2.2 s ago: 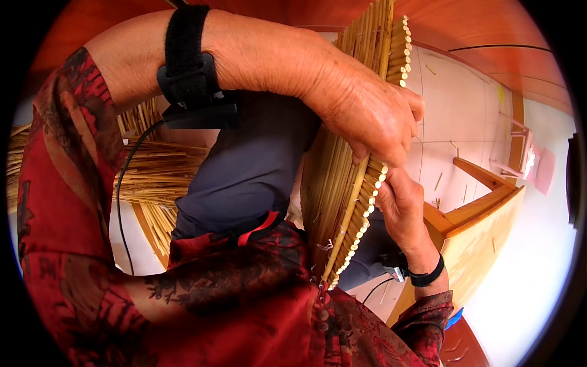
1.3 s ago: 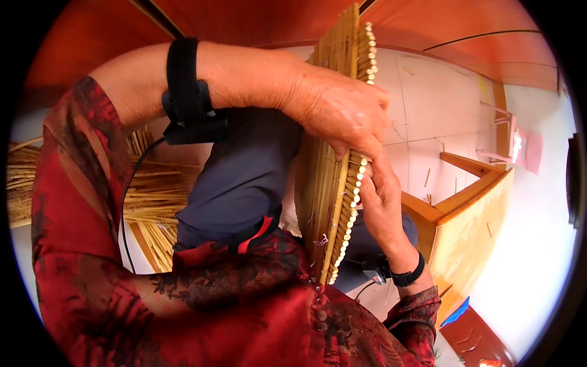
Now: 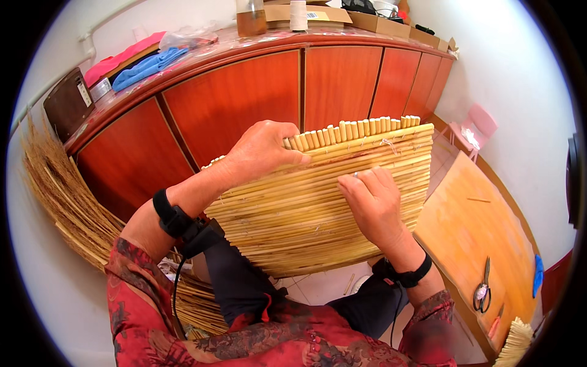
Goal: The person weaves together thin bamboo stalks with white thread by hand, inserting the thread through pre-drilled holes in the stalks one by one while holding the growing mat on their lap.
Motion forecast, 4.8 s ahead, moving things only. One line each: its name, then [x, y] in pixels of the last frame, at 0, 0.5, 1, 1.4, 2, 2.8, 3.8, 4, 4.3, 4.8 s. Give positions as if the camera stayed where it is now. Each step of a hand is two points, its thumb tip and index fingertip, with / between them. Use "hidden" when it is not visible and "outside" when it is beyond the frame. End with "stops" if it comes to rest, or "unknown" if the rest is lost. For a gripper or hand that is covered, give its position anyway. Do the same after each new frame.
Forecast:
woven bamboo stalk mat: [316, 197] [308, 200] [302, 200] [306, 163] [325, 197] [328, 221] stops
needle with white thread: [356, 174] [306, 152] [347, 88] [363, 180] [327, 199] [332, 219] [338, 213] [346, 209] [353, 208] [335, 216]
left hand: [305, 159]/[293, 149] [306, 159]/[286, 150] [303, 152]/[286, 141] [295, 141]/[278, 138] [314, 187]/[301, 180] [320, 205]/[314, 197] [319, 205]/[314, 193] [313, 207]/[314, 193] [315, 210]/[320, 200] [313, 208]/[318, 200]
right hand: [347, 190]/[344, 179] [314, 163]/[319, 161] [359, 76]/[347, 77] [461, 217]/[458, 225] [323, 198]/[324, 196] [336, 222]/[329, 225] [345, 212]/[335, 220] [358, 208]/[347, 212] [367, 211]/[361, 213] [344, 228]/[337, 224]

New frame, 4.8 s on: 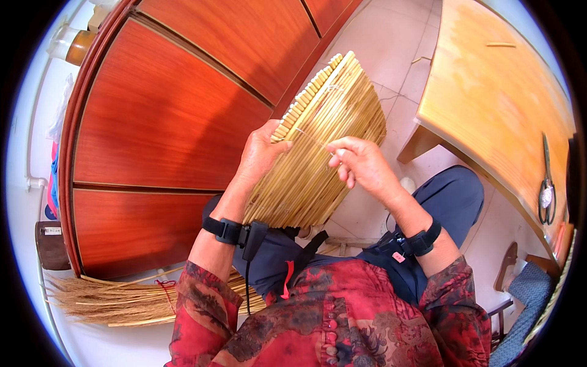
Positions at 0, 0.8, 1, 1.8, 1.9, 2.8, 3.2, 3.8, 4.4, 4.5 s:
woven bamboo stalk mat: [314, 151] [310, 150] [313, 150] [325, 185] [320, 185] [325, 140] [310, 141] [305, 140] stops
needle with white thread: [317, 141] [302, 137] [315, 139] hidden hidden [325, 142] [303, 131] [298, 124] stops
left hand: [290, 144]/[291, 130] [290, 147]/[287, 131] [294, 152]/[292, 134] [334, 229]/[336, 202] [334, 230]/[335, 203] [304, 151]/[307, 128] [289, 140]/[292, 123] [287, 138]/[288, 121] stops
right hand: [337, 152]/[326, 149] [310, 144]/[310, 141] [326, 143]/[324, 142] [385, 226]/[381, 222] [385, 226]/[384, 222] [337, 146]/[335, 142] [313, 140]/[308, 134] [307, 133]/[301, 125] stops

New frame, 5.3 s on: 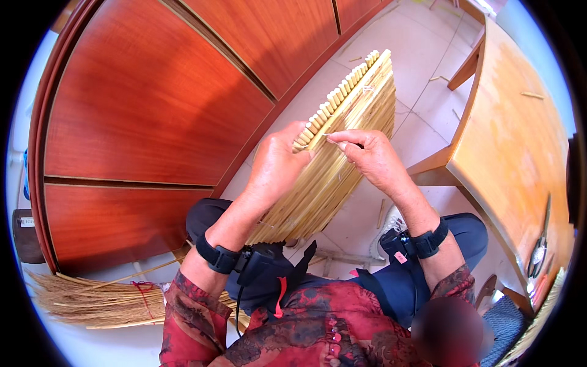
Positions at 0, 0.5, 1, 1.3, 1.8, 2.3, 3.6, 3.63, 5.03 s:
woven bamboo stalk mat: [328, 156] [328, 155] [329, 154] [327, 157] [350, 173] [354, 182] hidden hidden [357, 182]
needle with white thread: [327, 137] [320, 136] [322, 134] [328, 144] [355, 172] [359, 187] [357, 184] [357, 184] [367, 189]
left hand: [308, 154]/[310, 132] [306, 152]/[309, 131] [307, 151]/[310, 129] [309, 158]/[311, 133] [328, 184]/[333, 156] [333, 199]/[334, 171] unknown
right hand: [342, 148]/[330, 139] [334, 147]/[323, 137] [336, 147]/[324, 138] [338, 147]/[329, 141] [362, 182]/[364, 177] [369, 200]/[370, 195] [363, 192]/[363, 191] [362, 192]/[363, 190] [372, 192]/[368, 189]

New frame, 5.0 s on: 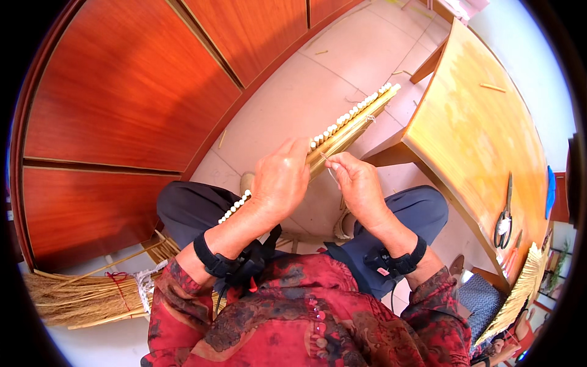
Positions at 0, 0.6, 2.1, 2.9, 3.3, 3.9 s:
woven bamboo stalk mat: [319, 156] [319, 159] [288, 154] [270, 215] [263, 201] [260, 195]
needle with white thread: [328, 163] [328, 168] [299, 164] [282, 208] [267, 206] [267, 206]
left hand: [303, 167]/[306, 143] [307, 168]/[312, 146] [266, 158]/[279, 144] [259, 216]/[268, 207] [253, 221]/[257, 212] [254, 219]/[257, 215]
right hand: [333, 167]/[330, 163] [329, 156]/[330, 162] [413, 191]/[411, 186] [290, 210]/[287, 213] [271, 206]/[267, 211] [268, 204]/[271, 209]

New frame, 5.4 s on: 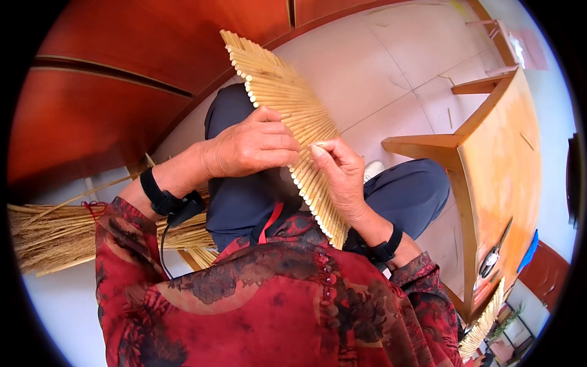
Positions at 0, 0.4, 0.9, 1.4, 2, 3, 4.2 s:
woven bamboo stalk mat: [295, 133] [296, 130] [312, 137] [310, 134] [298, 133] [314, 124] [319, 129]
needle with white thread: [308, 147] [303, 144] [384, 114] [400, 117] [316, 125] [331, 134] [343, 131]
left hand: [282, 162]/[294, 161] [281, 160]/[293, 155] [286, 149]/[292, 146] [285, 143]/[295, 140] [287, 149]/[287, 125] [313, 133]/[311, 135] [312, 135]/[315, 124]
right hand: [313, 151]/[310, 152] [301, 148]/[304, 151] [454, 96]/[440, 92] [535, 88]/[530, 80] [315, 136]/[315, 133] [330, 130]/[327, 129] [343, 126]/[340, 128]

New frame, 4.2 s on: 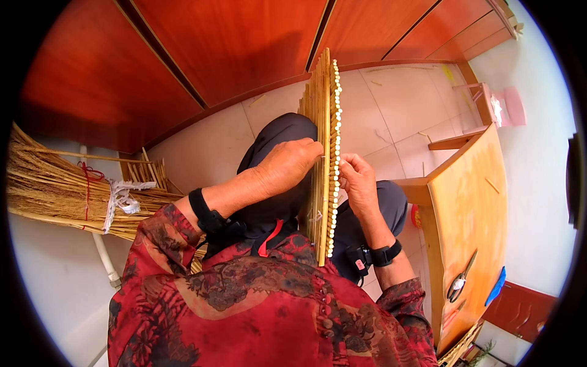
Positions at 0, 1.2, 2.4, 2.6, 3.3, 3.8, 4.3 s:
woven bamboo stalk mat: [323, 158] [318, 160] [321, 156] [320, 153] [322, 145] stops
needle with white thread: [339, 163] [346, 149] [354, 144] [370, 155] [317, 160] stops
left hand: [317, 161]/[320, 153] [308, 155]/[312, 148] [300, 152]/[318, 153] [294, 138]/[319, 139] [293, 142]/[317, 138] [304, 147]/[311, 148] [304, 153]/[313, 152]
right hand: [340, 159]/[337, 161] [377, 135]/[369, 134] [376, 133]/[369, 135] [399, 149]/[398, 148] [322, 166]/[318, 161] [322, 165]/[317, 161] [324, 161]/[327, 167]

